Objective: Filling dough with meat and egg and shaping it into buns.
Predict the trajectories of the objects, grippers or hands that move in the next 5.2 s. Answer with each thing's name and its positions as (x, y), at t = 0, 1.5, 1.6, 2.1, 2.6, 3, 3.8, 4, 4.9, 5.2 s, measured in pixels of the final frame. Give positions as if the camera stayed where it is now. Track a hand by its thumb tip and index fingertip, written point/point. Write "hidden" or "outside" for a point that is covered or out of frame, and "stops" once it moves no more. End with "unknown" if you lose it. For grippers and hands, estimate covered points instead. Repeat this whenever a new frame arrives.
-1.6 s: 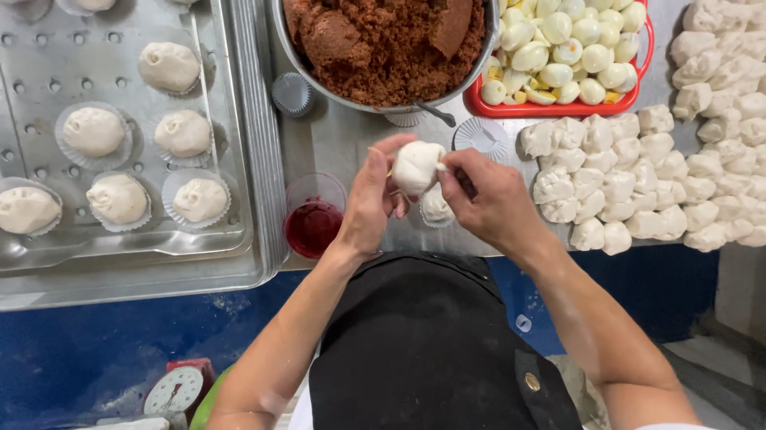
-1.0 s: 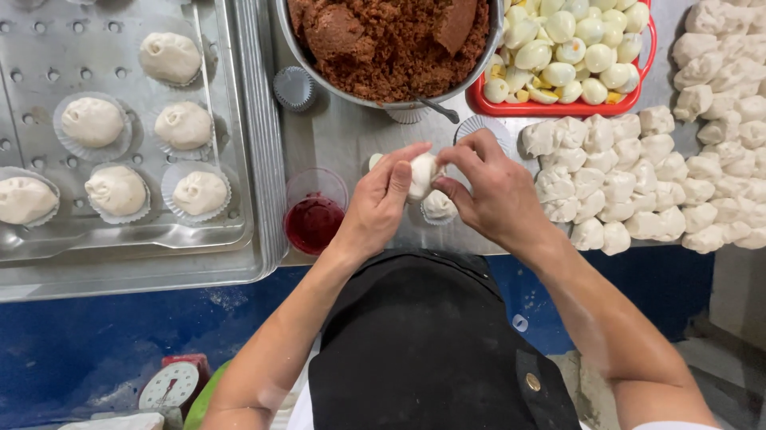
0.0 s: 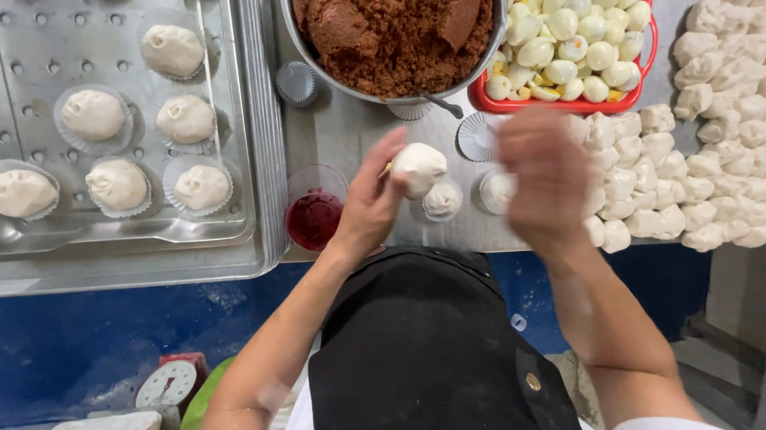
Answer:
white pleated bun: (419, 168) (474, 162) (481, 160) (380, 179) (106, 30) (98, 68) (98, 68) (98, 68) (103, 55) (116, 53)
white fluted paper liner: (481, 136) (463, 163) (471, 162) (363, 191) (206, 130) (93, 87) (93, 87) (93, 87) (85, 62) (119, 78)
left hand: (402, 177)/(403, 131) (449, 126)/(481, 137) (454, 129)/(476, 134) (289, 176)/(327, 159) (31, 143)/(68, 131) outside outside outside (117, 137)/(94, 106) (88, 161)/(43, 122)
right hand: (512, 147)/(505, 144) (480, 169)/(478, 151) (479, 171)/(484, 148) (370, 192)/(371, 163) (78, 53)/outside (81, 50)/(68, 5) outside outside (80, 85)/(60, 31) (154, 82)/(150, 32)

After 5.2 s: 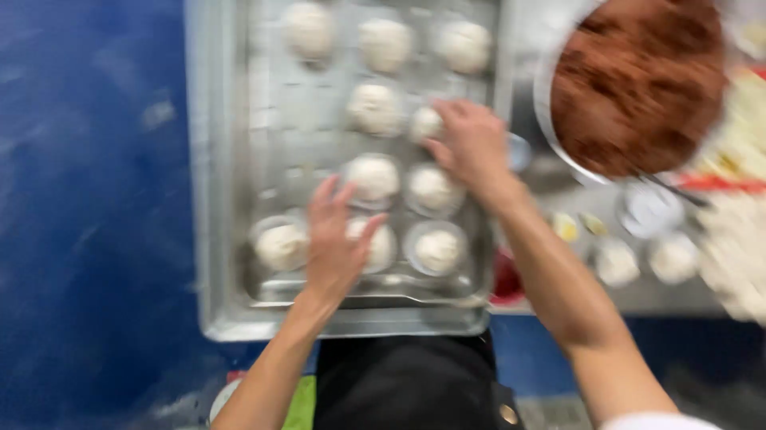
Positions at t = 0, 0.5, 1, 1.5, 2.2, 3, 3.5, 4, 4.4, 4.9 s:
white pleated bun: (375, 107) (375, 107) (375, 107) (375, 107) (360, 112) stops
white pleated bun: (615, 263) (615, 263) (629, 251) (382, 209) (272, 174) (321, 185) (321, 185) (300, 169) stops
white pleated bun: (674, 258) (674, 258) (675, 247) (575, 241) (295, 97) stops
white pleated bun: (309, 30) (309, 30) (309, 30) (309, 30) (309, 30) (308, 26) (284, 42) hidden hidden hidden
thin red-tipped stick: hidden hidden hidden hidden hidden hidden hidden (534, 273) (513, 282) (531, 281)
left hand: (381, 219)/(354, 183) (505, 264)/(505, 242) (630, 276)/(644, 259) (407, 222)/(385, 192) (303, 183)/(281, 149) (316, 49)/(296, 10) (277, 114)/(258, 86) (308, 182)/(298, 148) (298, 184)/(278, 154) (395, 246)/(383, 222)
right hand: (419, 143)/(429, 100) (664, 244)/(672, 230) (662, 249)/(687, 238) (569, 251)/(569, 222) (342, 130)/(356, 86) (603, 276)/(617, 267) (547, 265)/(551, 266) (537, 280)/(539, 271) (515, 281)/(514, 279) (531, 284)/(538, 282)

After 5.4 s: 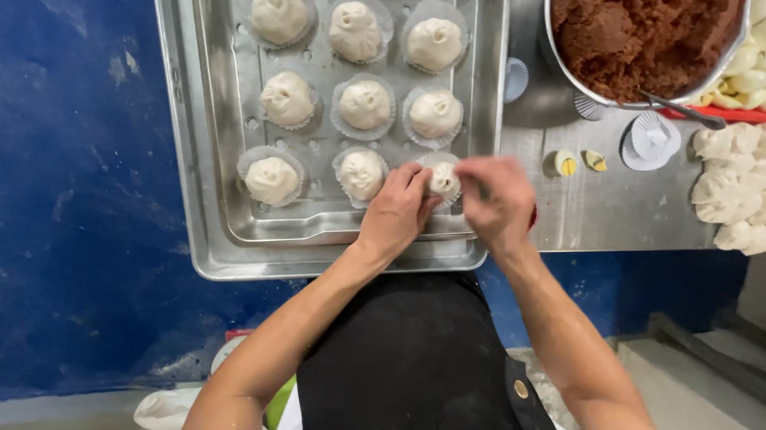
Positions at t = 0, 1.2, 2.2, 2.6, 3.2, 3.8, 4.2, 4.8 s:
white pleated bun: (272, 179) (272, 179) (272, 179) (272, 179) (272, 179) (272, 179) (278, 169) (281, 160)
thin red-tipped stick: (455, 177) (511, 221) (372, 98) (346, 20) (513, 222) (394, 196) (276, 171) hidden
left hand: (437, 200)/(430, 172) (235, 107)/(198, 70) (242, 110)/(207, 75) (237, 112)/(201, 75) (232, 108)/(196, 72) (246, 137)/(214, 107) (295, 191)/(266, 154) (289, 184)/(262, 137)
right hand: (461, 173)/(459, 165) (514, 226)/(515, 223) (384, 105)/(378, 100) (359, 15)/(356, 9) (517, 221)/(520, 219) (501, 214)/(505, 213) (287, 175)/(281, 169) (292, 45)/(287, 41)

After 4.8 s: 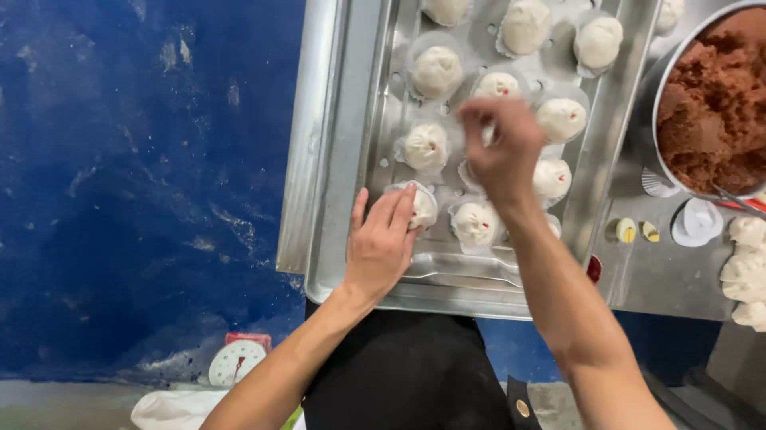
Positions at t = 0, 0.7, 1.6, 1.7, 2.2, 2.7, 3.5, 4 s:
white pleated bun: (418, 208) (412, 204) (411, 213) (411, 213) (411, 213) (411, 213) (411, 213) (421, 223)
perforated metal steamer tray: (497, 113) (497, 113) (478, 117) (478, 117) (489, 106) (489, 120) (456, 138) (488, 130)
thin red-tipped stick: hidden hidden (654, 53) (631, 29) outside (555, 15) (588, 283) (607, 282)
left hand: (419, 230)/(412, 187) (412, 216)/(395, 175) (366, 143)/(343, 111) (364, 144)/(341, 112) (367, 143)/(344, 108) (370, 148)/(350, 114) (353, 154)/(330, 120) (427, 239)/(418, 204)
right hand: (461, 113)/(463, 110) (629, 252)/(633, 256) (665, 61)/(674, 61) (638, 35)/(647, 32) outside (561, 23)/(566, 18) (589, 282)/(593, 285) (613, 285)/(615, 291)

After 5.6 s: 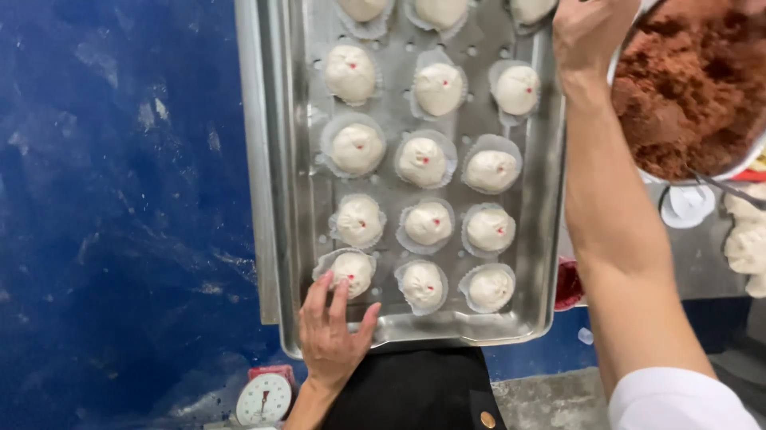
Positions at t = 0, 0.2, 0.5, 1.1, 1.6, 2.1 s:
left hand: (374, 304)/(340, 281) (372, 302)/(340, 277) (372, 304)/(341, 281) (384, 315)/(350, 286) (456, 315)/(450, 285) (398, 310)/(375, 284)

